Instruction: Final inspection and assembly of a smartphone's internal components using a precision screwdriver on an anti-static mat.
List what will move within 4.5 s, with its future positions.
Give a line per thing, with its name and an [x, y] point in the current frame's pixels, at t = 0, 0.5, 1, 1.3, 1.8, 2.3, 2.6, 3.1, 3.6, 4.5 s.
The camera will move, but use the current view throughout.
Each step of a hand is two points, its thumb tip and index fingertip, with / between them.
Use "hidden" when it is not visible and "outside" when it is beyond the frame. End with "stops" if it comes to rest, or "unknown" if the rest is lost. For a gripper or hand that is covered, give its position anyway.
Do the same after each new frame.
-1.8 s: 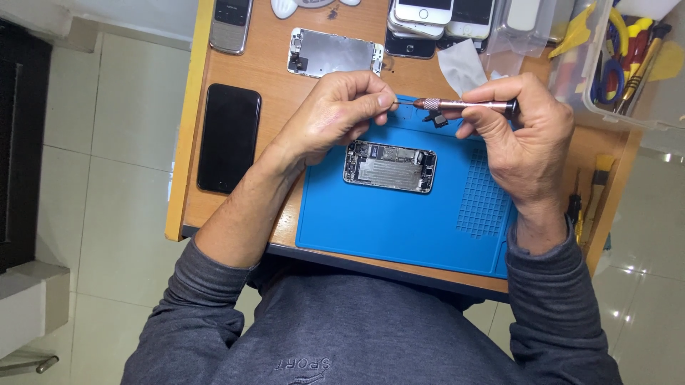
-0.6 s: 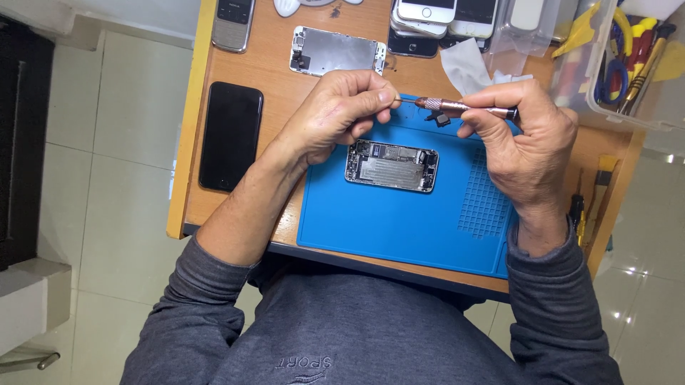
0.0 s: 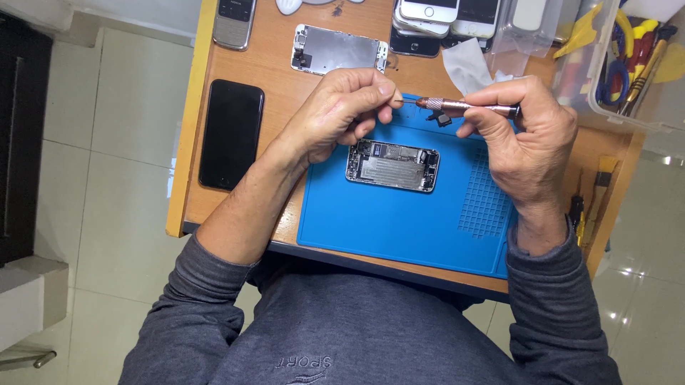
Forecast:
copper-colored precision screwdriver: [460, 106] [408, 139] [378, 149] [377, 150] [371, 150] [358, 152] [360, 150] [364, 148] [367, 146] hidden
left hand: [393, 86]/[398, 103] [379, 95]/[369, 107] stops
right hand: [469, 104]/[475, 98] [413, 142]/[421, 134] [383, 149]/[389, 147] [383, 147]/[390, 148] [381, 144]/[384, 151] [362, 141]/[385, 150] [353, 144]/[392, 148] [367, 146]/[410, 149] [368, 148]/[398, 148] [367, 146]/[414, 150]

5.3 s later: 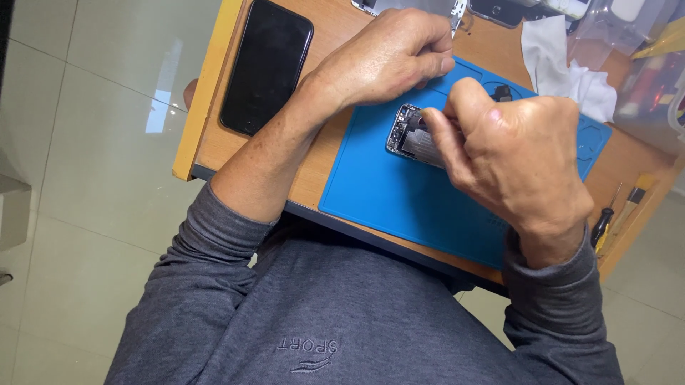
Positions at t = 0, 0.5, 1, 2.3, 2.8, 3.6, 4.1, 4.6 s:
copper-colored precision screwdriver: hidden hidden [466, 113] [515, 79] [523, 79] [511, 79] [503, 81] [501, 82]
left hand: [447, 62]/[431, 69] [448, 60]/[429, 66] [450, 62]/[435, 69] [438, 52]/[452, 61] [443, 53]/[441, 62] [419, 15]/[407, 37] [417, 17]/[405, 37] [411, 15]/[406, 35]
right hand: [429, 109]/[478, 130] [423, 112]/[457, 119] [444, 106]/[472, 109] [522, 71]/[529, 75] [531, 71]/[536, 78] [510, 77]/[519, 75] [504, 80]/[511, 74] [505, 77]/[511, 76]

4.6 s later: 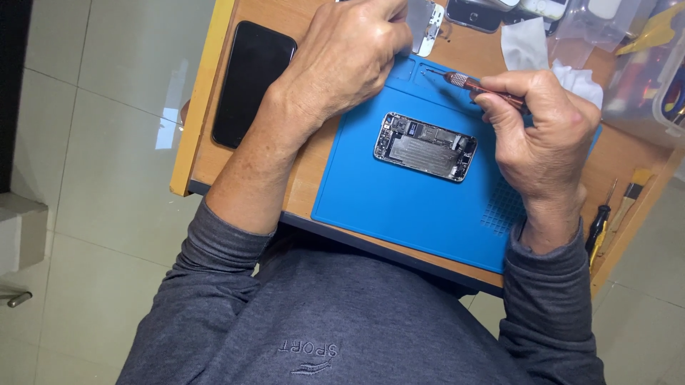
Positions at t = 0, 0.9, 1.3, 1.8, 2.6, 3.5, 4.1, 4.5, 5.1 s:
copper-colored precision screwdriver: [478, 88] [490, 86] [488, 86] [498, 83] [487, 88] [474, 101] stops
left hand: [388, 29]/[384, 48] [392, 28]/[389, 47] [389, 41]/[393, 53] [413, 53]/[413, 64] [389, 22]/[395, 34] [411, 58]/[423, 75] [403, 58]/[421, 67] [399, 43]/[410, 49] [382, 18]/[382, 39]
right hand: [482, 83]/[488, 82] [487, 84]/[495, 80] [486, 86]/[495, 82] [493, 83]/[505, 79] [483, 89]/[492, 82] [468, 102]/[478, 98] stops

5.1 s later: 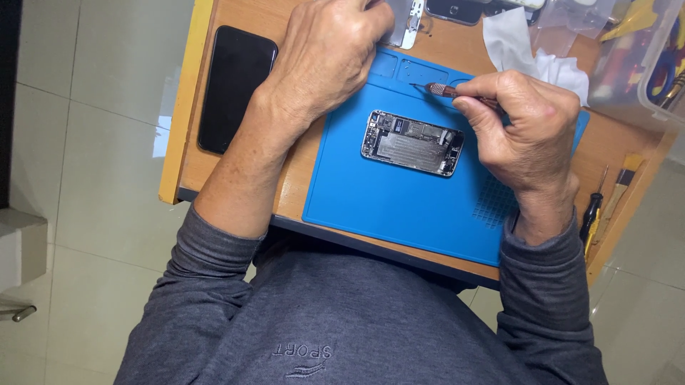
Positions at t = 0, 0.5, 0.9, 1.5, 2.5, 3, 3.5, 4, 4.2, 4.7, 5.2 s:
copper-colored precision screwdriver: [458, 93] [463, 89] [461, 89] [469, 84] [496, 73] [494, 74] [493, 73] [473, 98] [435, 126] [413, 132] [409, 132]
left hand: [362, 15]/[363, 36] [364, 18]/[370, 28] [387, 16]/[381, 30] [404, 39]/[400, 54] [422, 44]/[422, 65] [424, 49]/[416, 62] [425, 49]/[417, 62] [402, 29]/[402, 44] [400, 35]/[403, 52] [403, 35]/[400, 57] [404, 39]/[400, 60]
right hand: [455, 91]/[464, 91] [460, 88]/[468, 85] [456, 90]/[466, 86] [467, 86]/[473, 78] [502, 65]/[509, 67] [502, 67]/[508, 67] [501, 65]/[507, 66] [490, 93]/[487, 97] [438, 130]/[446, 126] [419, 136]/[425, 134] [415, 134]/[424, 132]

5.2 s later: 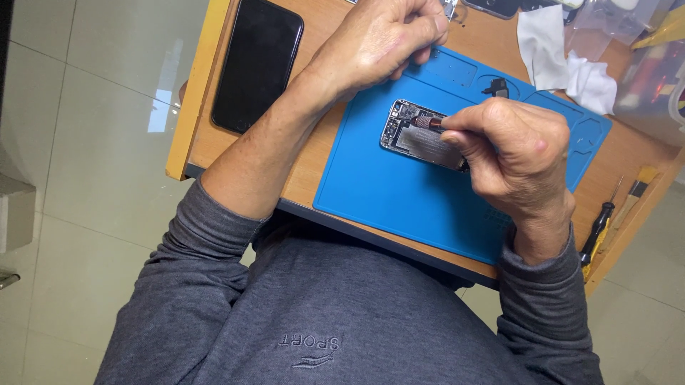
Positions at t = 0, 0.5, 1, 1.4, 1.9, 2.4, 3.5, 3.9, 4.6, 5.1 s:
copper-colored precision screwdriver: [437, 125] [433, 124] [415, 123] [419, 120] [427, 113] [434, 111] hidden hidden [433, 117] [427, 120]
right hand: [443, 128]/[452, 127] [442, 126]/[448, 126] [456, 108]/[441, 137] [407, 120]/[437, 118] [418, 113]/[448, 114] [410, 112]/[441, 110] [415, 103]/[469, 127] [417, 109]/[471, 133] [423, 123]/[442, 97] [428, 121]/[437, 108]

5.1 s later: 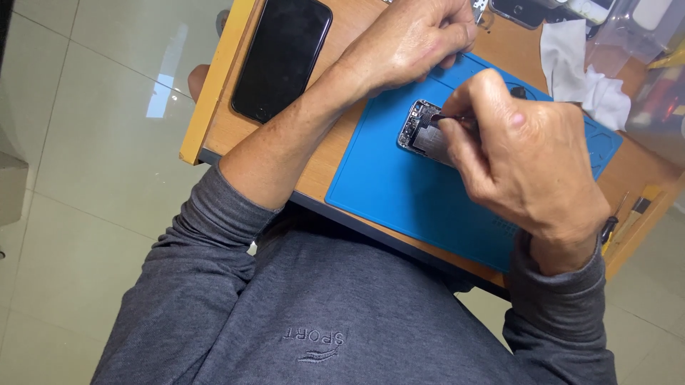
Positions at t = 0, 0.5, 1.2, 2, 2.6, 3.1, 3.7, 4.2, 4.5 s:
copper-colored precision screwdriver: [449, 121] [447, 120] [457, 120] [468, 120] [471, 119] [465, 116] [464, 115] [437, 119] [436, 117]
right hand: [450, 121]/[461, 109] [439, 118]/[465, 117] [430, 113]/[480, 135] [437, 108]/[485, 127] [452, 105]/[482, 118] [443, 105]/[470, 114] [440, 108]/[475, 115] [441, 95]/[490, 134] [445, 110]/[467, 120]

